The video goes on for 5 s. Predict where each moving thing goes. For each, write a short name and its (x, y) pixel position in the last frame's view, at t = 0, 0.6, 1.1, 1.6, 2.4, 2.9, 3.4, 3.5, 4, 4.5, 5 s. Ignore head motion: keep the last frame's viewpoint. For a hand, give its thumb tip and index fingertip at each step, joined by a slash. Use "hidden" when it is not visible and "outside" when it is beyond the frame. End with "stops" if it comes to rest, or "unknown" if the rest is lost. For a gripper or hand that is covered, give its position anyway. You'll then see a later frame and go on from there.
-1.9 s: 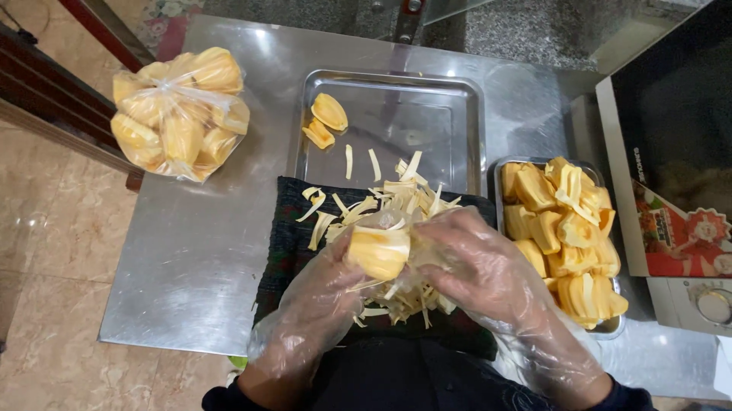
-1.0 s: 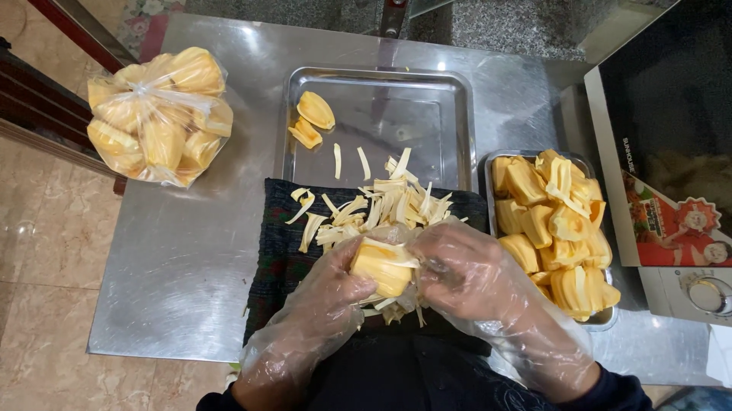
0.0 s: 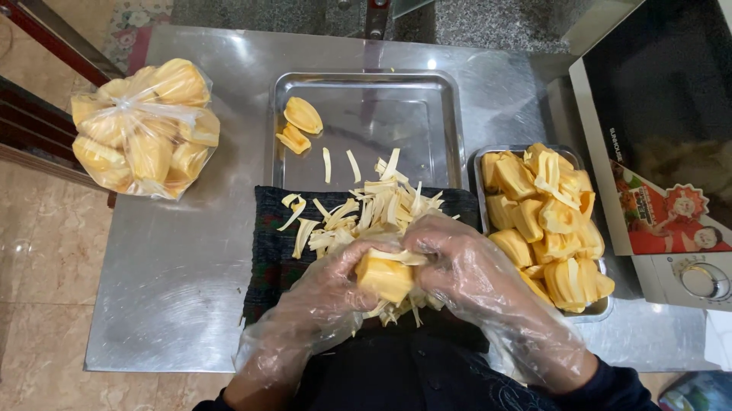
yellow jackfruit pod: (385, 276) (389, 249) (383, 248) (388, 254) (365, 248) (371, 258) (358, 263) (351, 261) (333, 255) (364, 241) (372, 232)
left hand: (374, 307)/(394, 251) (371, 223)/(387, 216) (399, 278)/(384, 220) (405, 281)/(392, 234) (356, 269)/(354, 217) (366, 278)/(367, 243) (339, 253)/(331, 251) (328, 259)/(324, 253) (321, 269)/(329, 181) (350, 241)/(352, 184) (360, 230)/(349, 196)
right hand: (423, 274)/(409, 263) (422, 260)/(418, 246) (435, 238)/(432, 216) (403, 261)/(400, 238) (439, 232)/(439, 237) (427, 267)/(417, 206) (435, 257)/(441, 254) (424, 276)/(429, 238) (418, 271)/(429, 259) (415, 271)/(411, 225) (482, 291)/(478, 229)

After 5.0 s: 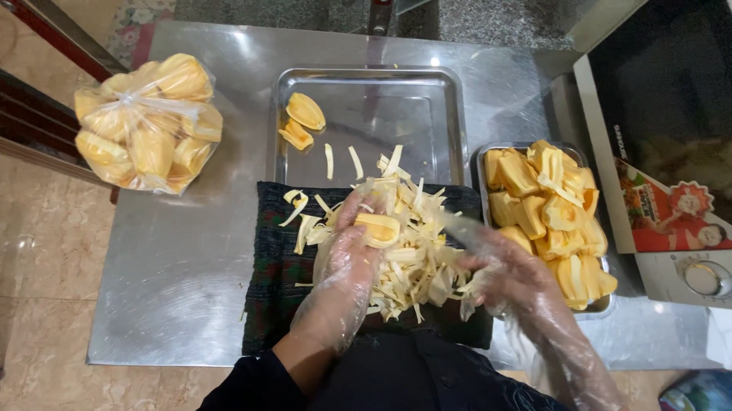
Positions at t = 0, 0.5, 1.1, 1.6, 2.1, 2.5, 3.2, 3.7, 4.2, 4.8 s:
yellow jackfruit pod: (377, 229) (385, 234) (354, 237) (378, 229) (386, 233) (391, 232) (428, 235) (654, 278) (559, 277) (572, 282)
left hand: (365, 227)/(354, 193) (368, 229)/(362, 197) (335, 231)/(334, 187) (360, 224)/(354, 195) (372, 231)/(360, 198) (378, 224)/(368, 191) (329, 215)/(352, 194) (351, 224)/(362, 188) (348, 220)/(357, 198) (346, 215)/(353, 197)
right hand: (489, 289)/(485, 227) (460, 283)/(489, 194) (436, 286)/(435, 208) (438, 293)/(439, 215) (465, 281)/(501, 199) (396, 266)/(405, 210) (429, 260)/(448, 232) (631, 292)/(673, 255) (531, 292)/(573, 276) (578, 306)/(622, 272)

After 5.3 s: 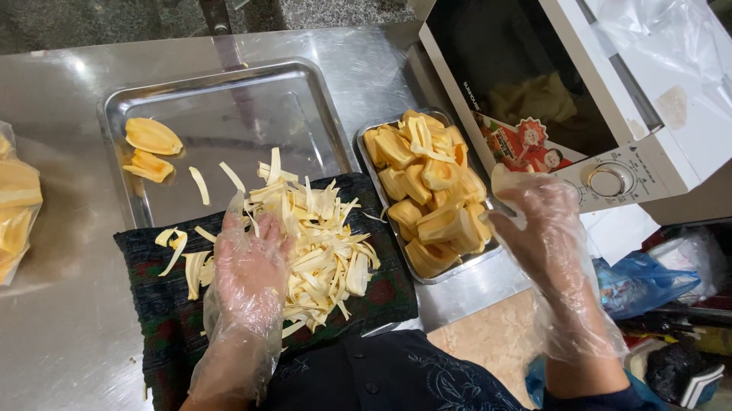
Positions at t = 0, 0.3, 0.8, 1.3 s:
left hand: (220, 233)/(229, 211) (220, 230)/(232, 206) (196, 272)/(187, 208) (178, 271)/(176, 205)
right hand: (485, 216)/(494, 203) (482, 202)/(481, 184) (404, 195)/(400, 202) (348, 165)/(369, 165)

